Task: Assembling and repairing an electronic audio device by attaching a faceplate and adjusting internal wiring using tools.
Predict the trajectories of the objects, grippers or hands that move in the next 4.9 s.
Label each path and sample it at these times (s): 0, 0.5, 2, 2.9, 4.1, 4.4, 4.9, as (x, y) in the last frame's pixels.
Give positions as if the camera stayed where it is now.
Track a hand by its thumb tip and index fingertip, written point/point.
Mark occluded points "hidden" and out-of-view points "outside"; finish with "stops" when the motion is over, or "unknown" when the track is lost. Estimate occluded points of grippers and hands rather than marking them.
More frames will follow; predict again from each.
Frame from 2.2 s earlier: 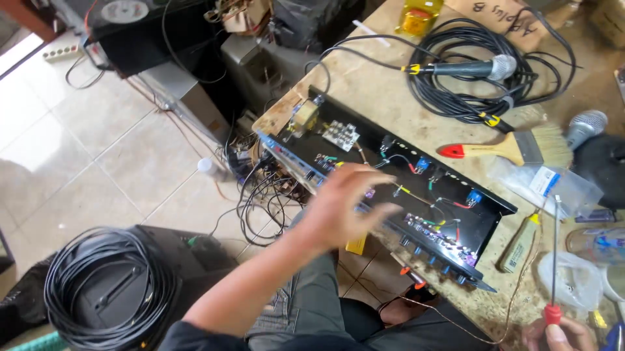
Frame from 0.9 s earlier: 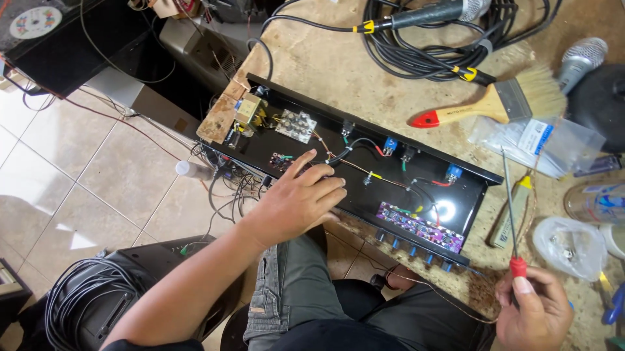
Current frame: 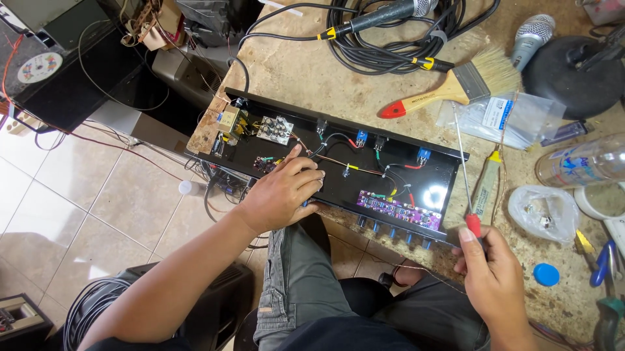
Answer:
black audio chassis with blue faceplate: (327, 171) (322, 171) (105, 22) (69, 19) (76, 20) (73, 16) (91, 9)
long screwdriver with red and black handle: (470, 207) (487, 217) (400, 209) (251, 164) (240, 157) (243, 153) (248, 145)
left hand: (320, 210)/(321, 184) (319, 213)/(316, 189) (153, 116)/(139, 104) (134, 116)/(124, 113) (142, 114)/(124, 122) (138, 117)/(122, 125) (145, 120)/(127, 122)
right hand: (465, 232)/(458, 237) (447, 253)/(476, 260) (397, 246)/(405, 237) (282, 190)/(269, 162) (271, 184)/(256, 149) (274, 184)/(261, 145) (272, 171)/(268, 149)

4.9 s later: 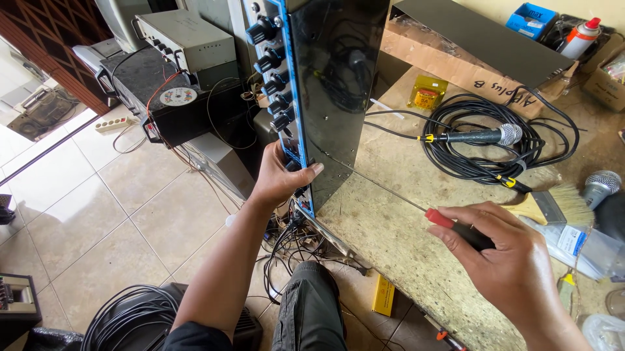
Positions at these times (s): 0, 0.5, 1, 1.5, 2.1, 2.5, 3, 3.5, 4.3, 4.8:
black audio chassis with blue faceplate: (325, 93) (326, 92) (332, 94) (334, 94) (333, 90) (334, 94) (332, 94) (331, 90) (335, 94) (338, 95)
long screwdriver with red and black handle: (418, 207) (410, 213) (413, 212) (417, 208) (408, 212) (412, 215) (417, 207) (410, 214) (409, 212) (410, 218)
right hand: (434, 230)/(435, 214) (430, 239)/(427, 221) (431, 231)/(438, 218) (437, 236)/(438, 216) (424, 232)/(431, 223) (425, 245)/(437, 231) (435, 229)/(435, 215) (423, 245)/(426, 219) (428, 236)/(424, 230) (419, 250)/(442, 244)

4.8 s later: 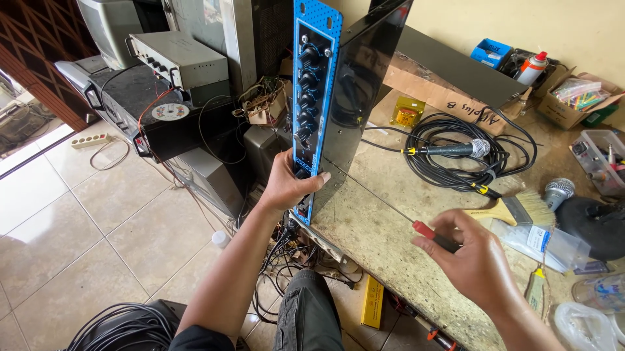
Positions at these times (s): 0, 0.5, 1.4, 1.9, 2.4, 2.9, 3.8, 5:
black audio chassis with blue faceplate: (339, 107) (340, 108) (342, 109) (340, 107) (340, 107) (342, 109) (344, 114) (350, 119)
right hand: (413, 244)/(432, 238) (420, 238)/(412, 223) (421, 236)/(414, 219) (421, 232)/(419, 232) (416, 241)/(432, 235) (422, 234)/(416, 236) (416, 238)/(413, 224) (421, 239)/(413, 230)

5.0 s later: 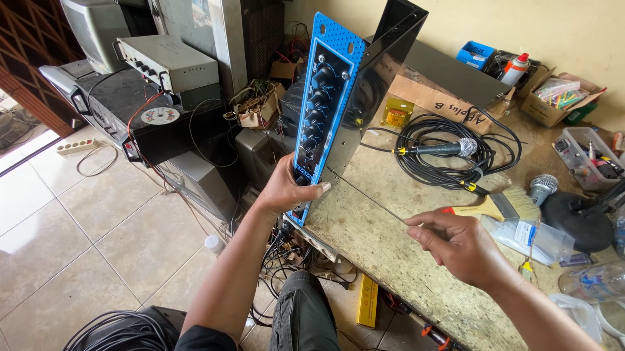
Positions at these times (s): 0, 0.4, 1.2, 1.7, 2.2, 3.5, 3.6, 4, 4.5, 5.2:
black audio chassis with blue faceplate: (342, 119) (359, 130) (413, 266) (402, 258) (405, 255) (401, 257) (400, 256) (393, 256) stops
long screwdriver with red and black handle: (396, 215) (440, 242) outside (530, 327) (531, 333) outside outside outside outside (514, 317)
left hand: (328, 186)/(312, 176) (340, 196)/(335, 170) (386, 273)/(400, 255) (369, 263)/(399, 247) (368, 259)/(357, 232) (434, 308)/(426, 282) (438, 310)/(426, 285) (435, 310)/(426, 288) (440, 312)/(434, 280) (439, 309)/(440, 268)
right hand: (413, 235)/(405, 227) (451, 261)/(443, 248) outside/(527, 344) outside/(509, 317) outside outside outside outside outside/(513, 346) (495, 348)/(511, 329)

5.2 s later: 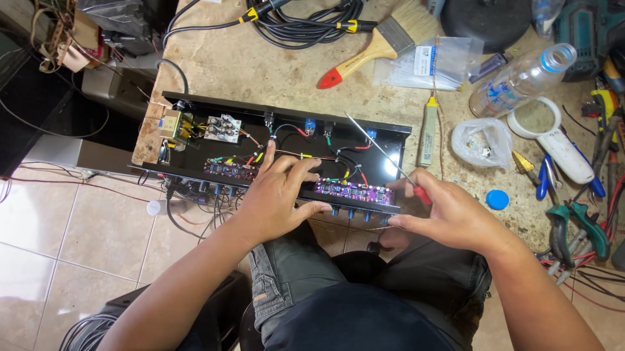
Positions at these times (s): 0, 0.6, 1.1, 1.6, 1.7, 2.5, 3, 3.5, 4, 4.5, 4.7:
long screwdriver with red and black handle: (408, 179) (471, 193) (549, 206) (550, 240) (558, 244) (578, 240) (448, 194) (385, 164) (364, 157) (357, 162) (350, 159)
left hand: (329, 207)/(320, 162) (331, 209)/(321, 180) (331, 205)/(319, 186) (448, 187)/(446, 187) (460, 186)/(455, 188) (428, 181)/(425, 180) (304, 166)/(306, 156) (303, 159)/(316, 159) (313, 163)/(322, 161) (312, 166)/(322, 163) (306, 164)/(319, 161)
right hand: (392, 220)/(407, 193) (477, 218)/(467, 193) (536, 230)/(554, 214) (556, 271)/(568, 258) (563, 274)/(575, 260) (581, 272)/(601, 259) (490, 221)/(507, 192) (412, 167)/(422, 149) (382, 167)/(394, 139) (372, 168)/(382, 143) (368, 171)/(393, 128)

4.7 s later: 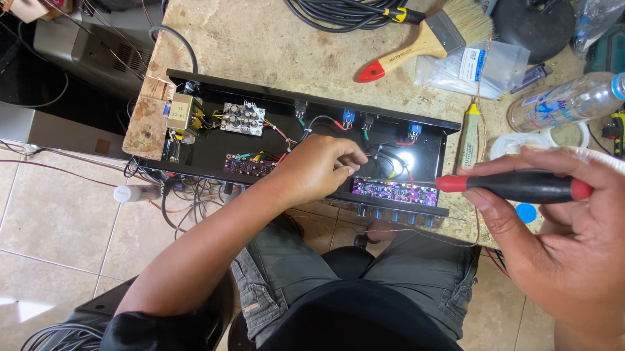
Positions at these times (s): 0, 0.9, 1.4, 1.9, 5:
long screwdriver with red and black handle: (454, 183) (453, 191) (590, 249) outside (498, 183)
green-handled pliers: (589, 236) (589, 236) (589, 236) (589, 236) (506, 226)
left hand: (348, 168)/(364, 166) (347, 175)/(368, 174) (350, 179)/(360, 177) (360, 175)/(366, 181) (344, 172)/(363, 165)
right hand: (477, 199)/(531, 157) (475, 211)/(528, 163) outside outside (519, 255)/(557, 258)

